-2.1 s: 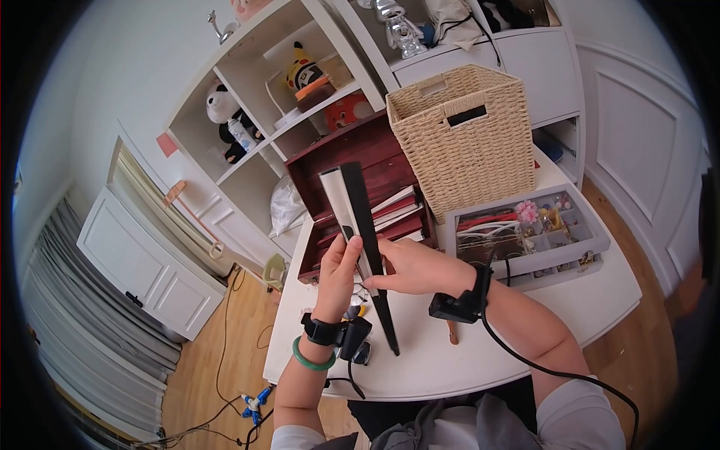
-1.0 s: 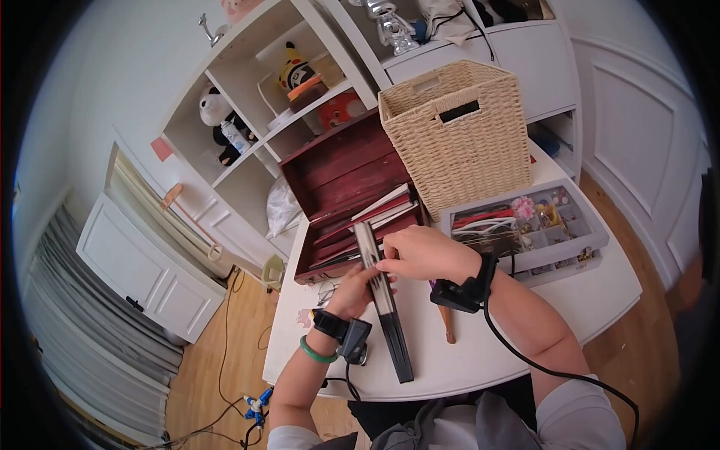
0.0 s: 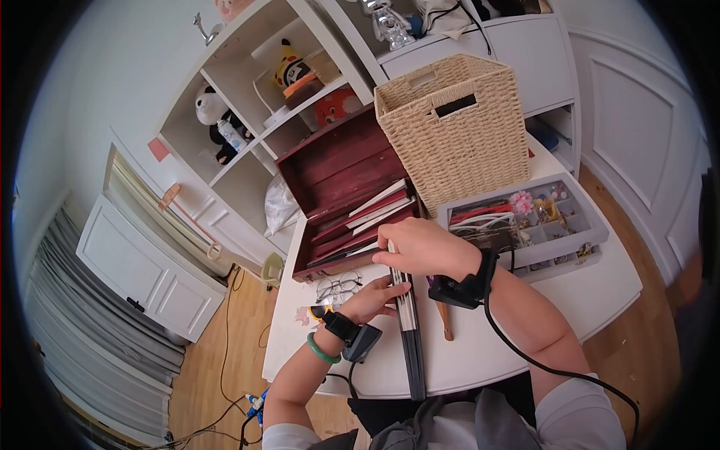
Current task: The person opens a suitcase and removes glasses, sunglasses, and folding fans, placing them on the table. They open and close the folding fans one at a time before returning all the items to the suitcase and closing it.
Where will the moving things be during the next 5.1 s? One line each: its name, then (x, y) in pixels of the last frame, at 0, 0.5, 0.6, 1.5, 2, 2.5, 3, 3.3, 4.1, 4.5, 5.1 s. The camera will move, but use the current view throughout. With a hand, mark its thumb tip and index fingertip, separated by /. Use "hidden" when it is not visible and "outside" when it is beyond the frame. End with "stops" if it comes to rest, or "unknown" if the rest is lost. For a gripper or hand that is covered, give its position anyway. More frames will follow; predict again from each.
white folding fan with black ribs: (407, 315) (412, 325) (411, 325) (431, 324) stops
red folding fan: hidden hidden hidden hidden hidden hidden hidden (360, 236) (358, 235) (333, 217) (347, 213)
left hand: (407, 282)/(409, 286) (420, 301)/(418, 300) (420, 299)/(418, 295) (406, 273)/(395, 281) (353, 247)/(335, 232) (347, 250)/(343, 245) (355, 254)/(343, 244) (353, 252)/(346, 241) (348, 253)/(343, 235) (330, 228)/(334, 207) (340, 225)/(345, 197)
right hand: (383, 261)/(392, 248) (382, 260)/(392, 249) (382, 260)/(392, 250) (383, 260)/(392, 248) (382, 260)/(392, 250) (381, 259)/(390, 247) (383, 259)/(393, 249) (381, 258)/(390, 244) (383, 255)/(392, 241) (379, 235)/(382, 213) (378, 224)/(387, 209)

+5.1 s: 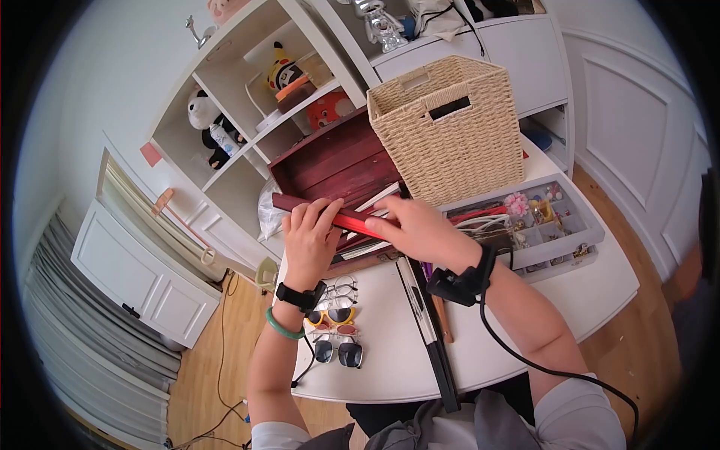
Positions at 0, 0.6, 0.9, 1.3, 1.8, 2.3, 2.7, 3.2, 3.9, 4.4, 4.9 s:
red folding fan: (341, 218) (366, 200) (368, 209) (367, 222) (365, 195) (360, 178) (361, 174) (362, 180) (360, 201) (356, 216) (349, 221)
left hand: (334, 230)/(339, 203) (376, 238)/(364, 224) (392, 250)/(377, 229) (378, 238)/(375, 224) (342, 225)/(343, 218) (310, 222)/(308, 211) (304, 222)/(303, 211) (312, 225)/(313, 215) (334, 229)/(337, 214) (353, 236)/(358, 221) (351, 240)/(357, 222)
right hand: (373, 229)/(381, 214) (372, 205)/(381, 200) (375, 204)/(384, 204) (372, 215)/(385, 219) (411, 165)/(417, 171) (429, 150)/(432, 155) (433, 149)/(436, 153) (428, 153)/(430, 152) (387, 192)/(399, 184) (371, 217)/(379, 205) (370, 220)/(369, 202)

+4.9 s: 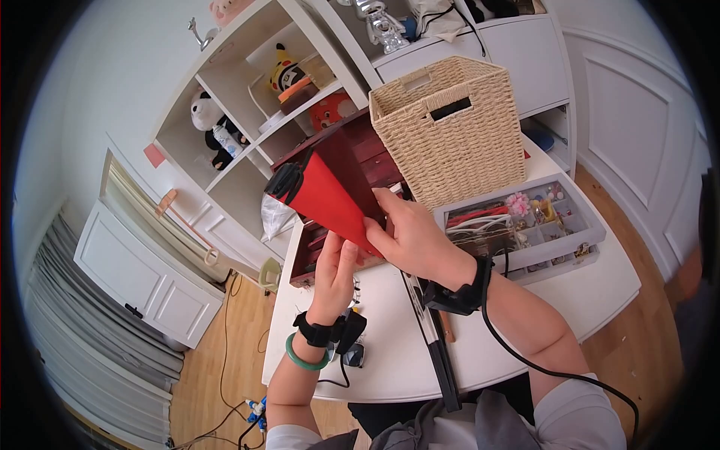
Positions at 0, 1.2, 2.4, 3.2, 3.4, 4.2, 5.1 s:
red folding fan: (351, 220) (352, 220) (356, 251) (375, 292) (382, 292) (387, 305) (395, 325)
left hand: (353, 240)/(359, 222) (356, 243)/(352, 214) (373, 282)/(384, 276) (379, 281)/(384, 287) (384, 284)/(387, 289) (392, 301)/(395, 304) (402, 323)/(403, 327)
right hand: (372, 220)/(370, 202) (365, 219)/(364, 201) (352, 242)/(357, 223) (359, 234)/(358, 211) stops

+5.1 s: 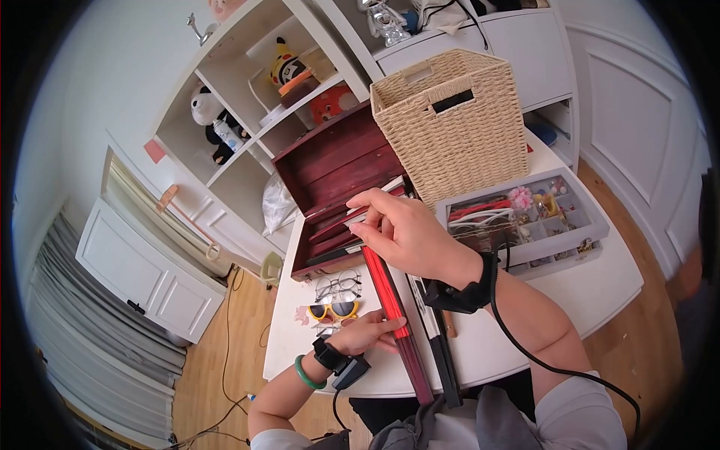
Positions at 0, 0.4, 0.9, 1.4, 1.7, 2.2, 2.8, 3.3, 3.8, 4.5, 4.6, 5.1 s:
red folding fan: (396, 319) (407, 330) stops
white calligraphy folding fan with dark red ribs: hidden hidden hidden hidden hidden (357, 219) (337, 218) (321, 234) (365, 253) (366, 235) (363, 233) (366, 204)
left hand: (403, 317)/(405, 322) (411, 320)/(407, 334) (363, 239)/(352, 224) (365, 224)/(357, 203) (367, 232)/(360, 210) (356, 232)/(347, 217) (338, 213)/(334, 206) (326, 239)/(335, 227) (374, 267)/(378, 253) (363, 269)/(369, 261) (351, 264)/(358, 259) (325, 259)/(332, 251)
right hand: (359, 231)/(358, 209) (360, 230)/(359, 207) (362, 227)/(360, 205) (365, 219)/(364, 198) (365, 220)/(363, 199) (363, 223)/(364, 208) (364, 224)/(360, 206) (367, 248)/(371, 226) (397, 275)/(387, 293) (414, 262)/(411, 268) (402, 276)/(403, 277) (427, 244)/(420, 242)

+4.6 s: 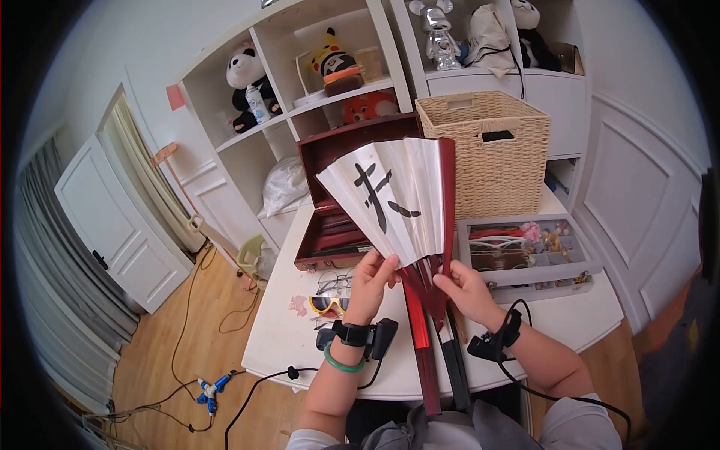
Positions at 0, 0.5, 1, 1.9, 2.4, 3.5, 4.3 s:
white calligraphy folding fan with dark red ribs: (409, 228) (419, 202) (423, 195) (425, 189) (424, 187) (422, 191) (418, 232)
left hand: (394, 256)/(398, 253) (364, 246)/(372, 240) (357, 250)/(366, 244) (354, 254)/(366, 243) (354, 254)/(365, 240) (353, 252)/(365, 243) (372, 247)/(401, 251)
right hand: (438, 275)/(436, 277) (466, 249)/(458, 247) (476, 245)/(470, 245) (482, 243)/(474, 244) (484, 242)/(477, 244) (477, 245)/(469, 245) (443, 280)/(437, 278)

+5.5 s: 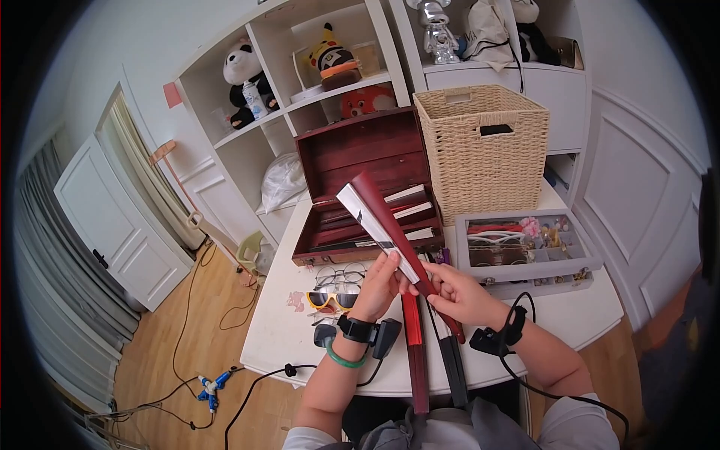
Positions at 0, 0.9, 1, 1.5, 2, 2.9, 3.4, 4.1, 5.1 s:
white calligraphy folding fan with dark red ribs: (396, 247) (401, 248) (396, 250) (388, 257) (385, 263) (384, 270) (380, 267) (376, 279) (380, 274)
left hand: (392, 251)/(411, 254) (388, 250)/(402, 249) (390, 251)/(401, 249) (382, 256)/(390, 249) (363, 254)/(367, 241) (351, 251)/(361, 233) (341, 241)/(356, 231) (316, 240)/(343, 240) (332, 237)/(347, 227)
right hand: (434, 299)/(421, 262) (428, 292)/(424, 255) (426, 301)/(416, 267) (428, 298)/(409, 283) (424, 302)/(406, 286) (423, 307)/(405, 291) (424, 301)/(413, 292) (419, 310)/(404, 298) (423, 302)/(409, 295)

